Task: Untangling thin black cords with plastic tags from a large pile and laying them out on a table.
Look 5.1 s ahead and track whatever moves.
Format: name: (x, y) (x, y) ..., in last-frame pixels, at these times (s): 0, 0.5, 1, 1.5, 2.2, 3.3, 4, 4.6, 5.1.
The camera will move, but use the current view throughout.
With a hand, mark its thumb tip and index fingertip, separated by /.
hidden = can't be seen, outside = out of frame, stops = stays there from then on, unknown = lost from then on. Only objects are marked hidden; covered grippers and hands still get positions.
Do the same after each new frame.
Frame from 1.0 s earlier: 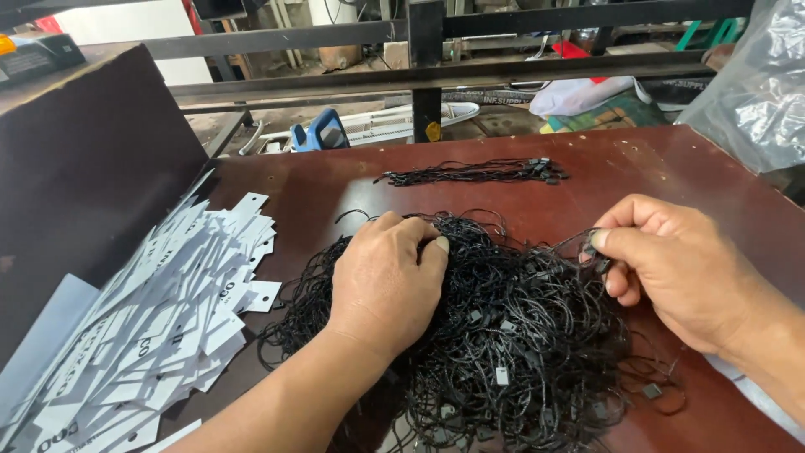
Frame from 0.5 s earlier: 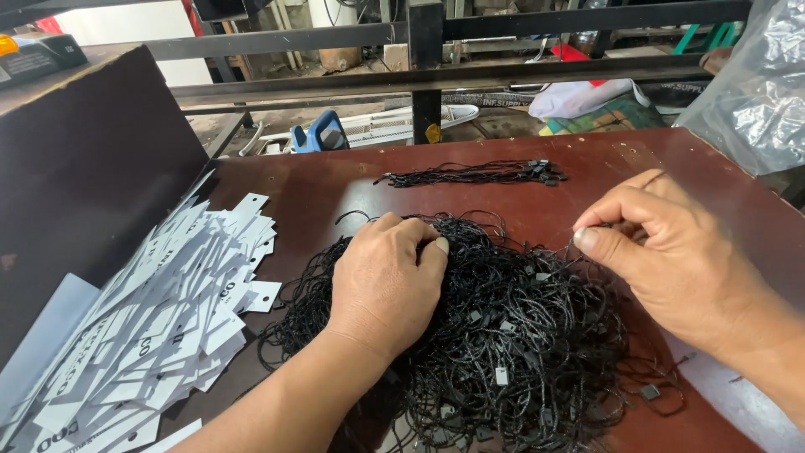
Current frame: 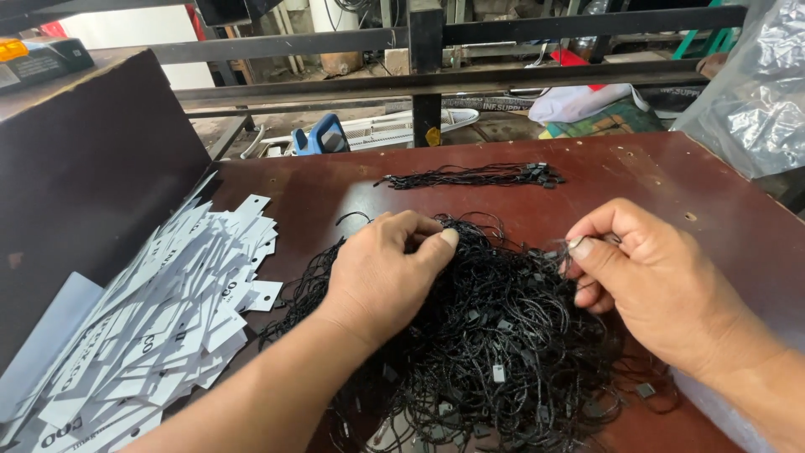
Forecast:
small bunch of black cords with plastic tags: (565, 253) (549, 222) (540, 225) (528, 220) (550, 214) (552, 258) (546, 250) (591, 210) (582, 212)
left hand: (447, 235)/(443, 243) (559, 236)/(551, 233) (519, 219)/(517, 241) (516, 192)/(514, 217) (482, 174)/(481, 188) (488, 282)/(479, 280) (486, 283)/(479, 281) (487, 286)/(481, 283) (480, 263)/(479, 261)
right hand: (583, 242)/(570, 250) (560, 214)/(550, 219) (568, 215)/(546, 221) (536, 221)/(527, 234) (574, 201)/(569, 214) (572, 273)/(560, 263) (555, 237)/(563, 252) (618, 169)/(604, 162) (595, 168)/(583, 179)

